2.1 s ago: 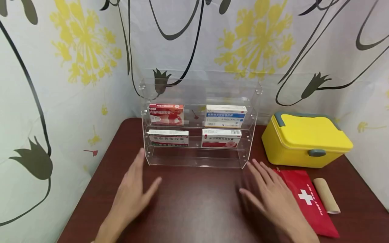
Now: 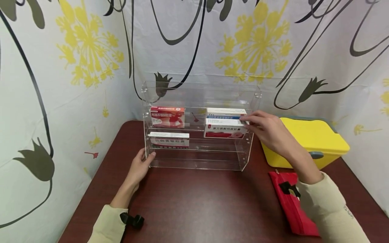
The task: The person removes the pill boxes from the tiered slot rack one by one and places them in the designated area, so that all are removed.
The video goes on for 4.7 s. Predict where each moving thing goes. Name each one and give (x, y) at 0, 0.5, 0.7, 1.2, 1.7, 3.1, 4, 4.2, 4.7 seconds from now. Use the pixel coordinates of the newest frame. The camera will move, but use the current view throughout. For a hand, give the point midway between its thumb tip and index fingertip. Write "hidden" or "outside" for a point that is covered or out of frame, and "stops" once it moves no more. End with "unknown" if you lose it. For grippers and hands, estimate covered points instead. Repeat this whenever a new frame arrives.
white and red pill box: (225, 128) (227, 138) (227, 160) (229, 192) (227, 190) stops
right hand: (247, 126) (250, 135) (249, 153) (247, 181) (243, 181) (200, 137) (187, 137) stops

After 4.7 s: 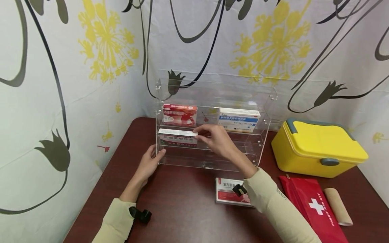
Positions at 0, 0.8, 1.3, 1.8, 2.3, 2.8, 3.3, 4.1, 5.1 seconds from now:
white and green pill box: (178, 138) (180, 125) (181, 140) (183, 178) (182, 186) stops
white and blue pill box: (238, 120) (238, 120) (238, 120) (238, 120) (238, 120) (238, 120) (238, 120) (238, 120) (241, 112)
right hand: (198, 135) (204, 121) (206, 136) (206, 171) (203, 177) (200, 177) (202, 174) (259, 114) (264, 105)

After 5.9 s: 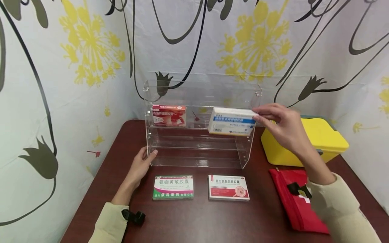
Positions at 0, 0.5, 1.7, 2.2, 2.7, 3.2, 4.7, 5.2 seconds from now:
white and blue pill box: (233, 122) (231, 161) (234, 221) stops
red and orange pill box: (169, 115) (169, 115) (169, 115) (169, 115) (169, 115) (168, 117) (168, 99) (171, 119)
right hand: (258, 117) (253, 155) (251, 208) (254, 192) (199, 114) (183, 111) (187, 93) (191, 112)

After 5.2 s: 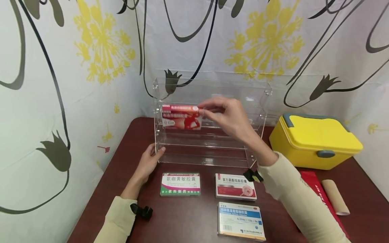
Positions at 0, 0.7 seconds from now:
red and orange pill box: (182, 117) (185, 171)
right hand: (203, 111) (206, 165)

